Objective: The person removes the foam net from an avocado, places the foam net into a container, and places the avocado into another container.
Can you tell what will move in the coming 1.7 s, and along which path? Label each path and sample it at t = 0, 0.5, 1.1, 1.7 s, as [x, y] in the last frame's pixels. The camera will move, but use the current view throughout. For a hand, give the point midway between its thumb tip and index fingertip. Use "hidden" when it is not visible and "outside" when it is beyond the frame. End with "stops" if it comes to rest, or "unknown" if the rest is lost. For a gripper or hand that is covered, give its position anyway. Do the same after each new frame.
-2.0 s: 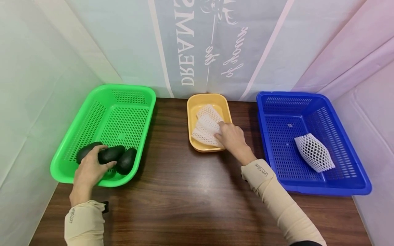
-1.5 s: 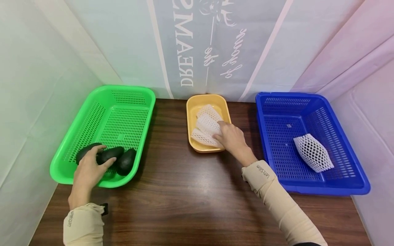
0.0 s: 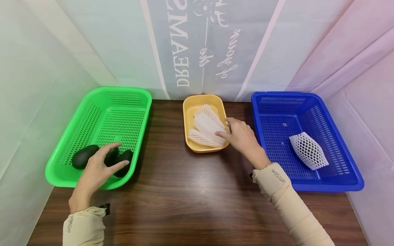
left hand: [125, 153] [134, 156] [140, 158] [140, 158]
right hand: [224, 126] [234, 127] [240, 134] [264, 130]

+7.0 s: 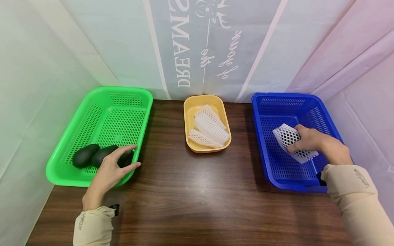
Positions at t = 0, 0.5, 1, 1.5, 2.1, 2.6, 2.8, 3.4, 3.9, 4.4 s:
dark green avocado: [294, 143] [285, 138] [271, 136] [255, 143] [229, 162] [222, 167] [218, 168] [214, 173] stops
white foam net: [293, 143] [284, 138] [270, 136] [253, 143] [228, 161] [220, 167] [217, 168] [213, 172] stops
left hand: [140, 156] [140, 155] [141, 155] [147, 156] [151, 155] [159, 156] [163, 157] [181, 164] [195, 171] [202, 174]
right hand: [297, 140] [288, 136] [273, 137] [259, 145] [235, 164] [228, 170] [223, 171] [219, 174] [222, 175] [221, 176]

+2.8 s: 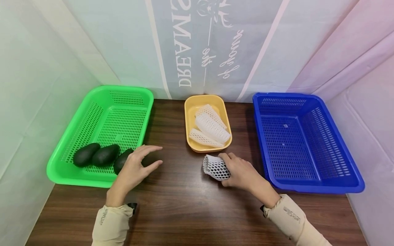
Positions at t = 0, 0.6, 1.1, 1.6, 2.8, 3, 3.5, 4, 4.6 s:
dark green avocado: [219, 168] [214, 172] [215, 172] [214, 172] [213, 172] [213, 172] [212, 174] [210, 173] [205, 173]
left hand: [164, 157] [181, 164] [195, 171] [203, 174] [208, 173] [209, 173] [213, 175] [212, 175] [209, 175]
right hand: [224, 171] [219, 174] [222, 174] [222, 176] [224, 178] stops

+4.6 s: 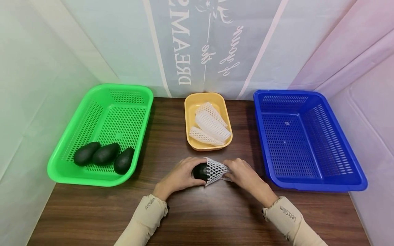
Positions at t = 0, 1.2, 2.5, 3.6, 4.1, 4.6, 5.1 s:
dark green avocado: [205, 172] [192, 162] [170, 149] [144, 138] [132, 136] [124, 137] [125, 141]
white foam net: [216, 171] [223, 161] [229, 122] [221, 104] [216, 106] [215, 108] [217, 110]
left hand: [209, 173] [193, 164] [171, 151] [144, 140] [132, 138] [124, 138] [126, 140]
right hand: [228, 176] [236, 167] [240, 128] [231, 108] [225, 108] [225, 111] [228, 113]

